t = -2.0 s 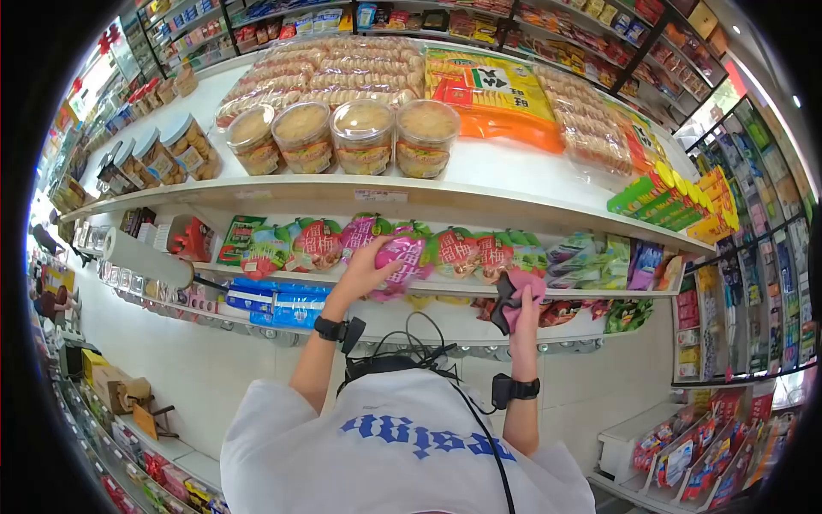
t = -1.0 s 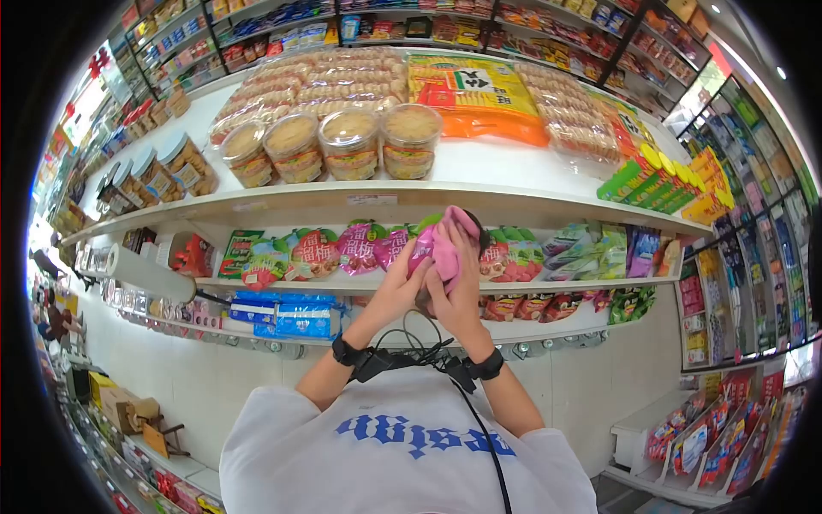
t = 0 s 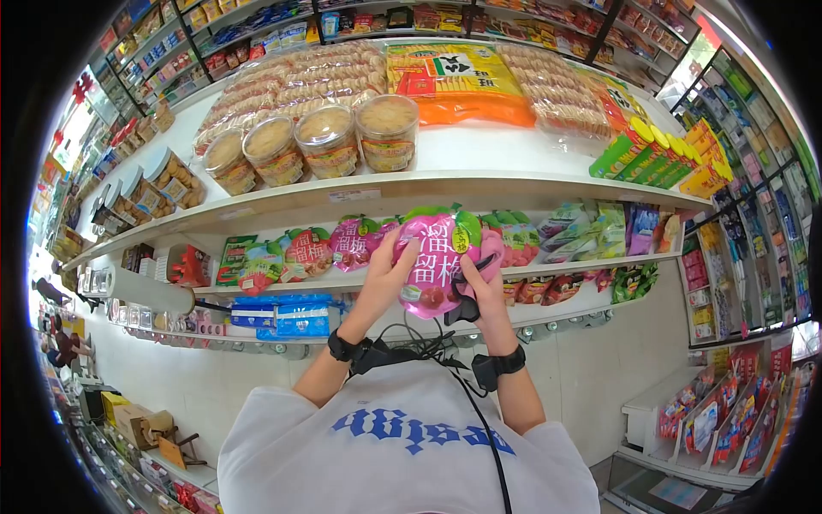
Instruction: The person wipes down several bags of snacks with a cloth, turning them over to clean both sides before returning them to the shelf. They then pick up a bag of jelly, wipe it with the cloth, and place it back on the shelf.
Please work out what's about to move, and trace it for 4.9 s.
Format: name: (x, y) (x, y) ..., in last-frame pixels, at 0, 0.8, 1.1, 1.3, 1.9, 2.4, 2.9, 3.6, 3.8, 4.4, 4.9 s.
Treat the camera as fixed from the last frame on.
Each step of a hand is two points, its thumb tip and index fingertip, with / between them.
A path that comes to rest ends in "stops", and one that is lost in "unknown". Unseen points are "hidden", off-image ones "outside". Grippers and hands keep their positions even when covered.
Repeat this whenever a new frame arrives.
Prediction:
pink and dark grey cloth: (487, 261) (475, 255) (484, 264) (488, 269) (494, 270) (497, 272) (508, 274) (438, 268) (443, 266) (394, 291) (471, 240)
magenta plum snack bag: (437, 261) (430, 264) (430, 275) (428, 274) (434, 275) (436, 276) (466, 239) (403, 267) (404, 268) (361, 268) (467, 179)
left hand: (418, 245)/(413, 223) (417, 254)/(422, 244) (412, 253)/(420, 245) (393, 246)/(407, 238) (384, 248)/(411, 236) (385, 256)/(398, 238) (397, 239)/(393, 213) (366, 248)/(377, 244) (380, 260)/(388, 255) (338, 269)/(346, 267) (327, 279)/(342, 279)
right hand: (470, 255)/(468, 237) (461, 256)/(455, 248) (462, 271)/(465, 252) (466, 278)/(473, 249) (472, 281)/(472, 268) (472, 283)/(472, 271) (478, 269)/(495, 246) (421, 272)/(422, 258) (425, 275)/(430, 262) (383, 290)/(387, 273) (461, 214)/(472, 199)

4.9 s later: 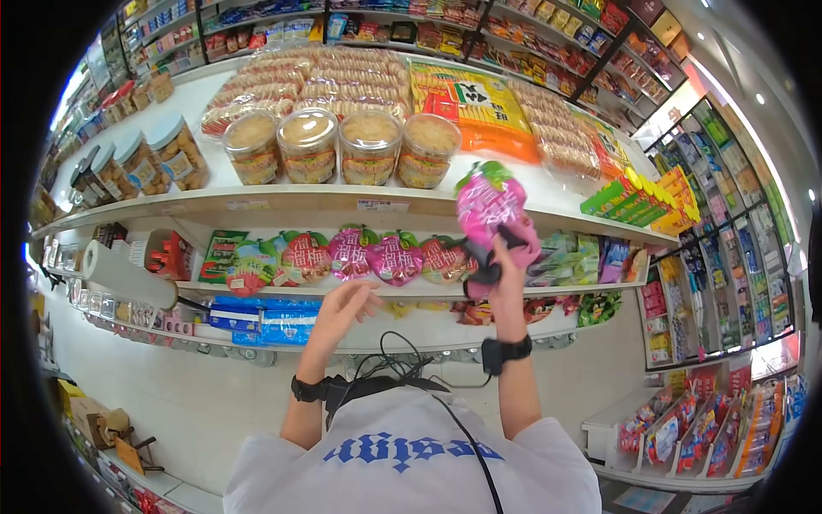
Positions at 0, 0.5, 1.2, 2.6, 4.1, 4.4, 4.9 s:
pink and dark grey cloth: (503, 261) (458, 283) (486, 298) (464, 289) (451, 307) (472, 305) (487, 276)
magenta plum snack bag: (489, 206) (497, 178) stops
left hand: (367, 287)/(377, 288) (413, 285)/(415, 274) (478, 314)/(477, 280) (447, 283)/(454, 274) (452, 302)/(461, 282) (468, 299)/(476, 279) (441, 276)/(446, 291)
right hand: (499, 238)/(506, 225) (469, 272)/(457, 258) (501, 286)/(504, 277) (460, 301)/(462, 288) (473, 310)/(468, 301) (483, 331)/(466, 289) (493, 287)/(491, 275)

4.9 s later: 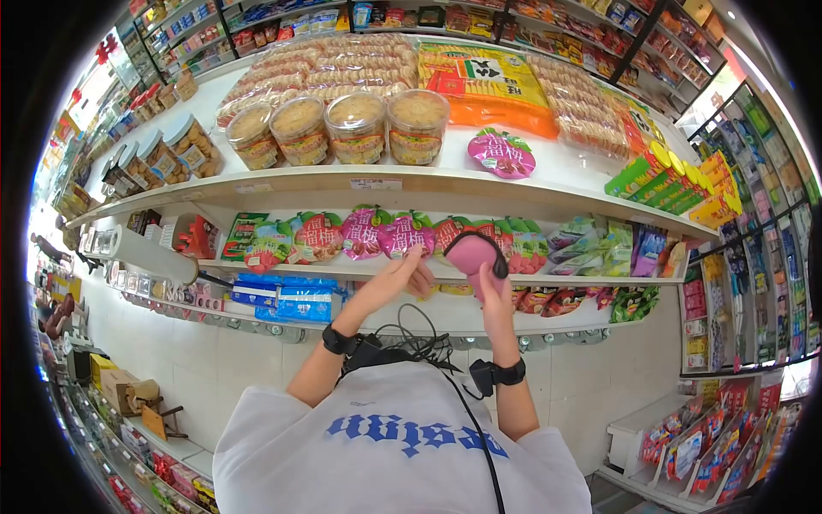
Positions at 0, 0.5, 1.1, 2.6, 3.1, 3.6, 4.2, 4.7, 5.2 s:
pink and dark grey cloth: (475, 257) (435, 280) (450, 289) (464, 260) (457, 273) (425, 256) (414, 260) (416, 266) (428, 247)
magenta plum snack bag: (407, 235) (407, 235) (407, 235) (408, 244) (395, 283) (435, 236) (444, 225) (453, 228) (442, 218)
left hand: (422, 255)/(433, 272) (435, 267)/(444, 263) (442, 275)/(444, 270) (377, 249)/(375, 230) (375, 242)/(388, 259) (411, 219)/(428, 239) (402, 209)/(424, 217) (407, 216)/(431, 217) (404, 205)/(433, 202)
right hand: (480, 270)/(482, 256) (435, 319)/(429, 309) (465, 280)/(456, 272) (451, 251)/(448, 239) (431, 278)/(430, 267) (426, 261)/(441, 222) (408, 274)/(409, 243) (414, 276)/(411, 240) (422, 265)/(439, 224)

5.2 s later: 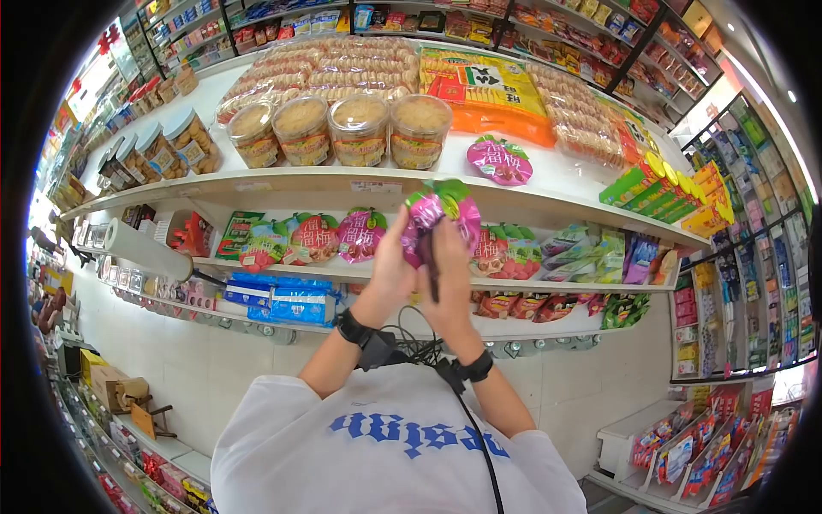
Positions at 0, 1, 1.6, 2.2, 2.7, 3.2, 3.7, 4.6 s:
pink and dark grey cloth: (429, 251) (518, 263) (459, 243) (493, 249) (500, 251) (473, 267) (485, 254) (492, 248)
magenta plum snack bag: (443, 222) (468, 245) (438, 248) (452, 267) (447, 262) (424, 242) (428, 262) (419, 267)
left hand: (405, 209)/(434, 206) (425, 227)/(417, 208) (449, 244)/(455, 245) (463, 261)/(464, 246) (440, 247)/(446, 233) (407, 225)/(411, 212) (418, 255)/(425, 232) (401, 245)/(413, 236)
right hand: (423, 267)/(441, 227) (500, 253)/(500, 254) (448, 253)/(464, 218) (496, 243)/(484, 236) (483, 249)/(490, 246) (454, 260)/(458, 250) (467, 252)/(473, 249) (475, 247)/(492, 232)

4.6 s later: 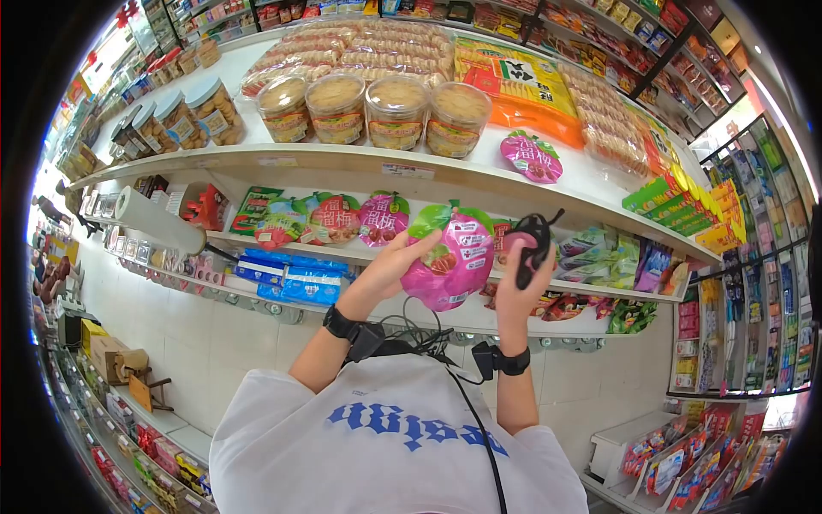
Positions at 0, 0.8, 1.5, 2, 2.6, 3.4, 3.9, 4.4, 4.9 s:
pink and dark grey cloth: (528, 244) (428, 263) (410, 260) (520, 259) (579, 229) (564, 301) (571, 344) (510, 258) (498, 218)
magenta plum snack bag: (447, 256) (392, 219) (401, 200) (471, 221) (551, 177) (564, 159) stops
magenta plum snack bag: (383, 218) (383, 218) (383, 218) (383, 218) (383, 218) (383, 218) (383, 215) (430, 249) (434, 240)
left hand: (437, 233)/(448, 224) (344, 209)/(364, 201) (377, 190)/(400, 186) (455, 206)/(463, 201) (459, 243)/(461, 253) (378, 218)/(367, 214) (399, 231)/(374, 201) (421, 241)/(428, 236) (418, 237)/(428, 231)
right hand: (511, 241)/(528, 228) (426, 241)/(418, 223) (421, 291)/(396, 249) (530, 246)/(517, 233) (584, 203)/(579, 192) (575, 288)/(570, 282) (582, 334)/(580, 328) (526, 254)/(511, 249) (482, 226)/(481, 208)

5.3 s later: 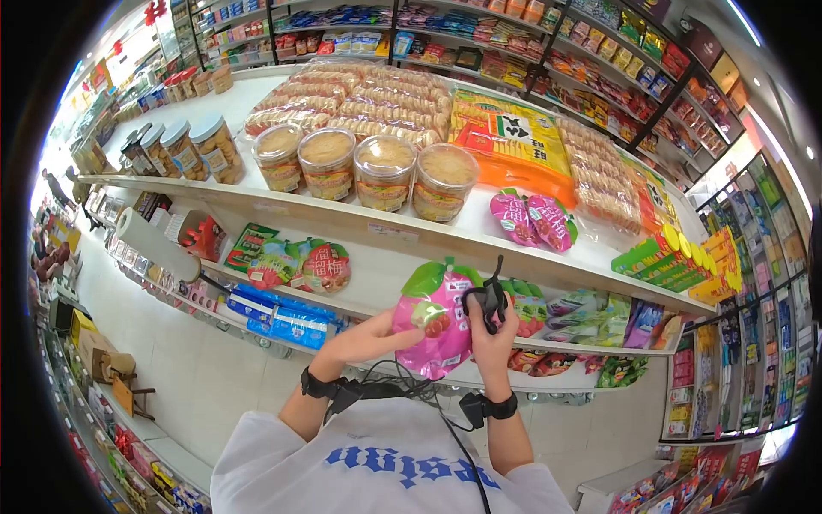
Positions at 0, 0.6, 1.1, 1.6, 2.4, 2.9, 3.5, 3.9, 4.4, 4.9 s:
pink and dark grey cloth: (488, 303) (477, 321) (454, 301) (444, 294) (496, 307) (424, 328) (459, 305) (485, 312) (460, 329) (456, 319)
magenta plum snack bag: (434, 319) (447, 310) (436, 311) (425, 316) (442, 298) (446, 276) (436, 293) (438, 301) (423, 292) (390, 305)
left hand: (423, 336)/(436, 315) (439, 337)/(452, 300) (436, 310)/(453, 296) (404, 300)/(427, 302) (399, 280)/(406, 260) (411, 278)/(436, 278) (422, 295)/(436, 287) (412, 291)/(420, 275) (404, 305)/(403, 283) (370, 329)/(366, 291)
right hand: (471, 300)/(480, 291) (471, 327)/(493, 291) (448, 314)/(461, 274) (433, 315)/(460, 261) (475, 310)/(490, 294) (435, 348)/(419, 311) (450, 306)/(481, 268) (469, 311)/(474, 301) (447, 318)/(448, 309) (466, 307)/(461, 300)

